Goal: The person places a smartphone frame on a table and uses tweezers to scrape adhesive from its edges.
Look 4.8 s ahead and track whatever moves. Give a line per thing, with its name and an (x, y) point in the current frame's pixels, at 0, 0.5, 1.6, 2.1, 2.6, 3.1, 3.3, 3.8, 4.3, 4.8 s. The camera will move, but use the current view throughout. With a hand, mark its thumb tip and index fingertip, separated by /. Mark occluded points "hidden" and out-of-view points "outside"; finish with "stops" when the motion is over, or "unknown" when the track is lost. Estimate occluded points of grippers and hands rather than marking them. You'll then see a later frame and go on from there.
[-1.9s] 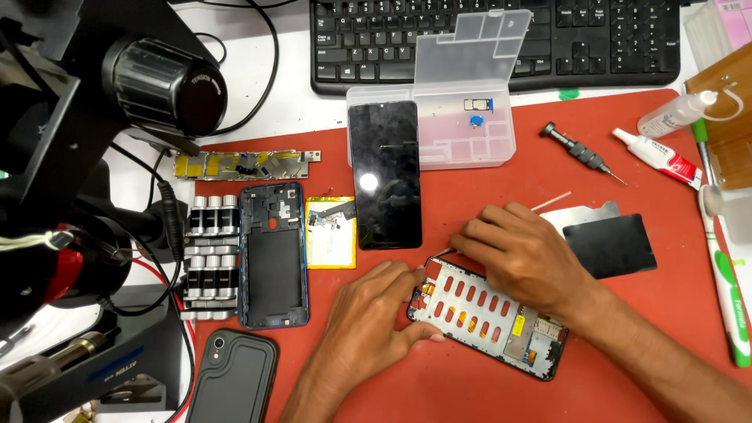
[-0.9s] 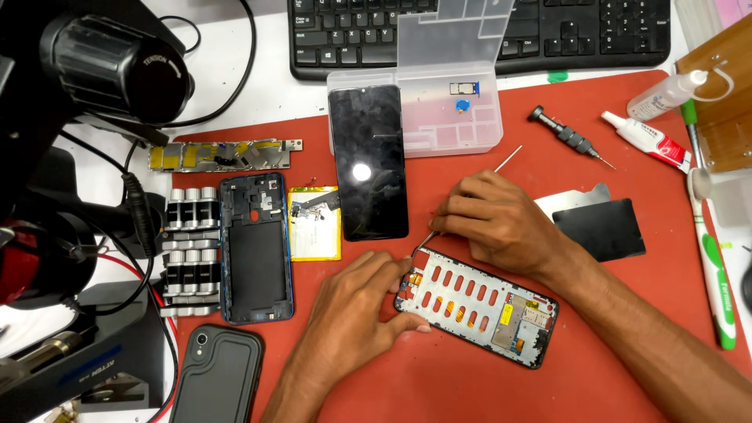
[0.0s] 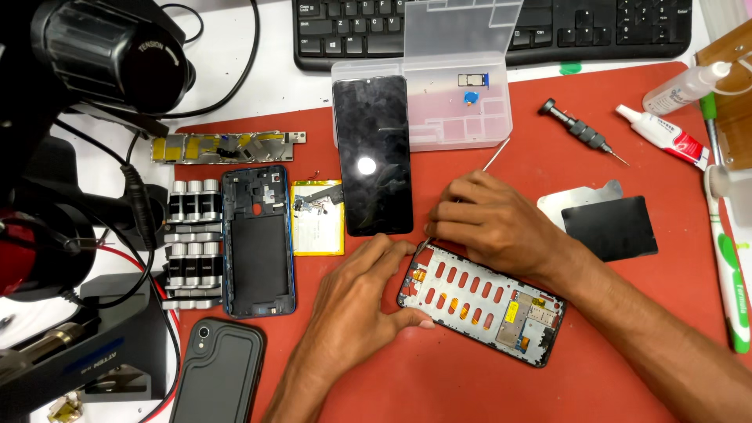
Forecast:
metal tweezers: (463, 195) (469, 192) (466, 198) (478, 192) (479, 193) (473, 196) (473, 192) (470, 193) (466, 196) (476, 190)
right hand: (438, 219)/(434, 232) (461, 205)/(441, 229) (448, 214)/(443, 234) (449, 205)/(448, 223) (458, 199)/(452, 221) (452, 210)/(447, 231) (441, 209)/(448, 226) (447, 206)/(447, 231) (454, 212)/(449, 237) (465, 197)/(454, 225)

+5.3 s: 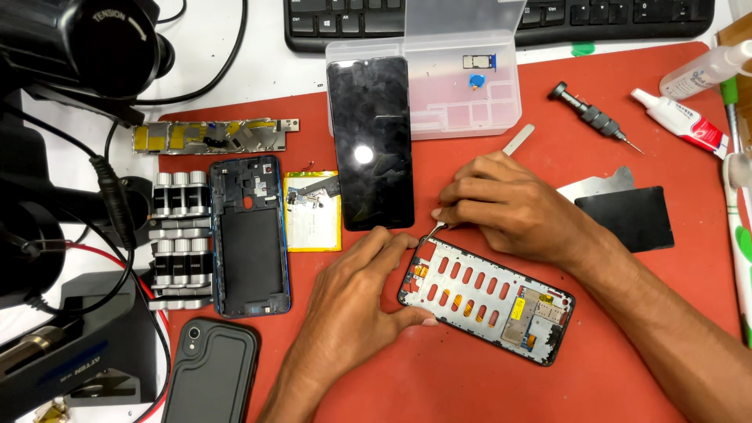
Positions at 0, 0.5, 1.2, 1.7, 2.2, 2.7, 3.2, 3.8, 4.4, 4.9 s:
metal tweezers: (477, 183) (477, 180) (474, 201) (489, 225) (496, 214) (483, 199) (493, 189) (503, 197) (498, 256) (500, 263)
left hand: (438, 323)/(415, 246) (440, 323)/(415, 245) (438, 322)/(415, 244) (403, 258)/(417, 259) (382, 246)/(364, 276) (431, 319)/(403, 249) (429, 317)/(418, 237) stops
right hand: (445, 210)/(445, 219) (447, 213)/(438, 221) (474, 219)/(452, 248) (463, 233)/(448, 240) (458, 238)/(446, 234) (446, 219)/(442, 227) (480, 194)/(450, 212) (480, 201)/(455, 216) (458, 249)/(461, 244) (464, 250)/(472, 254)

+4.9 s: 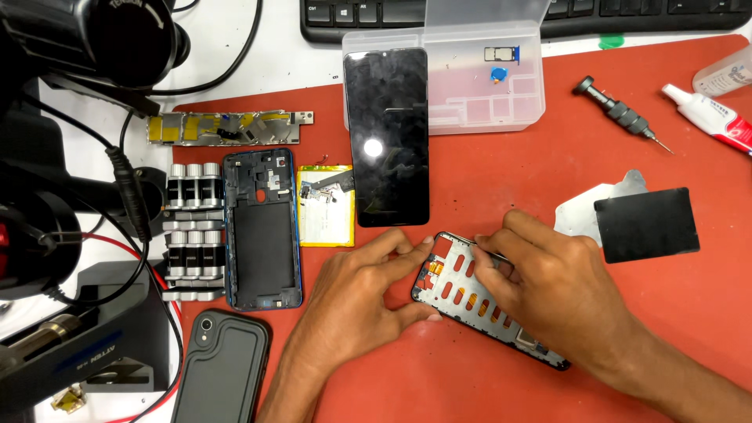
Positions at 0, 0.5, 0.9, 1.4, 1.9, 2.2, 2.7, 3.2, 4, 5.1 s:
metal tweezers: (517, 263) (513, 265) (529, 247) (513, 207) (515, 199) (515, 194) (489, 191) (494, 181) (492, 183) (502, 193)
left hand: (437, 317)/(437, 239) (436, 316)/(434, 239) (435, 312)/(431, 235) (437, 310)/(432, 234) (437, 313)/(434, 235) (437, 316)/(438, 230) stops
right hand: (480, 249)/(488, 253) (478, 248)/(489, 260) (488, 236)/(473, 235) (500, 228)/(463, 231) (496, 207)/(464, 224) (492, 201)/(464, 219) (470, 206)/(459, 231) (475, 196)/(457, 223) (475, 196)/(455, 222) (464, 212)/(470, 241)

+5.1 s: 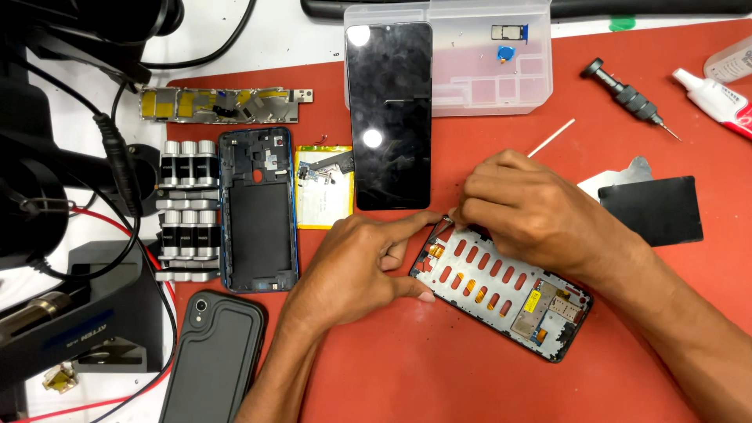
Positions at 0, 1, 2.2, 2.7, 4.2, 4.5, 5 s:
smartphone frame with slotted metal plate: (501, 289) (501, 291) (498, 291) (500, 293) (495, 302) stops
metal tweezers: (505, 177) (497, 171) (493, 176) (495, 175) (481, 188) (483, 189) (491, 194)
left hand: (433, 299)/(440, 211) (431, 300)/(442, 214) (428, 299)/(438, 225) (431, 299)/(441, 223) (423, 294)/(431, 229) (423, 292)/(432, 231) (427, 295)/(427, 243)
right hand: (466, 197)/(471, 226) (467, 191)/(469, 216) (470, 193)/(462, 217) (467, 195)/(460, 217) (446, 214)/(447, 228) (451, 207)/(449, 224) (454, 211)/(465, 231)

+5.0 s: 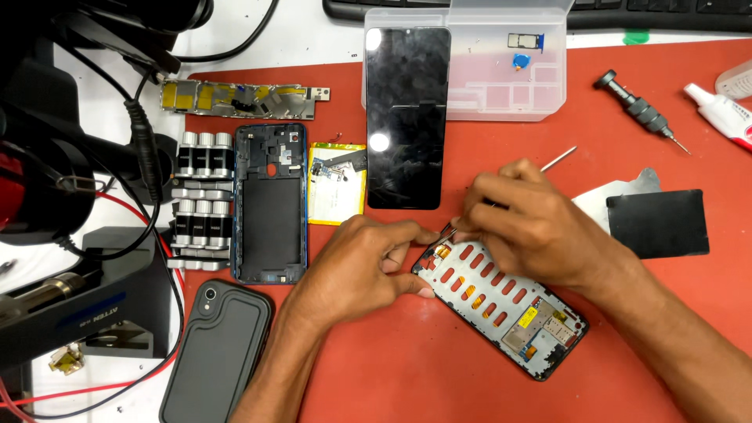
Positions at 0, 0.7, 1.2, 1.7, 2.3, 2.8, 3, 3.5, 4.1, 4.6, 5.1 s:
smartphone frame with slotted metal plate: (499, 301) (500, 301) (500, 302) (500, 301) (499, 302) (499, 302) (499, 302) (500, 302) (500, 302) (545, 324) (547, 319)
metal tweezers: (503, 197) (503, 194) (489, 206) (497, 200) (489, 207) (486, 213) (490, 210) (515, 214) (511, 231) (539, 218) (581, 206)
left hand: (434, 294)/(436, 244) (434, 295)/(438, 244) (434, 294)/(435, 246) (431, 297)/(436, 243) (434, 295)/(433, 245) (435, 296)/(434, 245) (434, 296)/(436, 248) (430, 254)/(420, 263) (375, 244)/(357, 256) (432, 263)/(391, 272) (513, 278)/(481, 251)
right hand: (465, 213)/(475, 233) (472, 207)/(473, 223) (457, 223)/(462, 242) (465, 221)/(465, 232) (458, 226)/(450, 232) (459, 225)/(449, 239) (458, 233)/(455, 239) (464, 240)/(464, 226) (466, 271)/(468, 228) (507, 247)/(521, 238) (530, 216)/(538, 232)

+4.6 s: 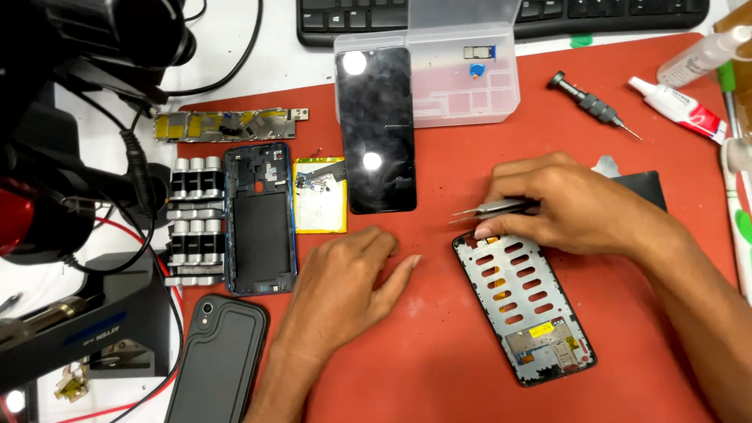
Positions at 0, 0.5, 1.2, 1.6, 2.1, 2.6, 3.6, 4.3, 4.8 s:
smartphone frame with slotted metal plate: (524, 305) (523, 300) (555, 265) (579, 276) (492, 294) (482, 298) stops
metal tweezers: (508, 207) (542, 192) (615, 158) (621, 146) (534, 208) (524, 225) (525, 223) stops
left hand: (413, 258)/(376, 270) (488, 263)/(457, 242) (420, 229)/(422, 212) (430, 234)/(437, 224) (480, 272)/(464, 204) (466, 276)/(435, 225) (467, 272)/(437, 239) stops
right hand: (481, 237)/(494, 227) (498, 206)/(507, 220) (581, 168)/(580, 170) (588, 162)/(588, 162) (501, 220)/(511, 219) (493, 226)/(488, 217) (479, 215)/(494, 233) (492, 214)/(474, 220) (485, 212)/(475, 215)

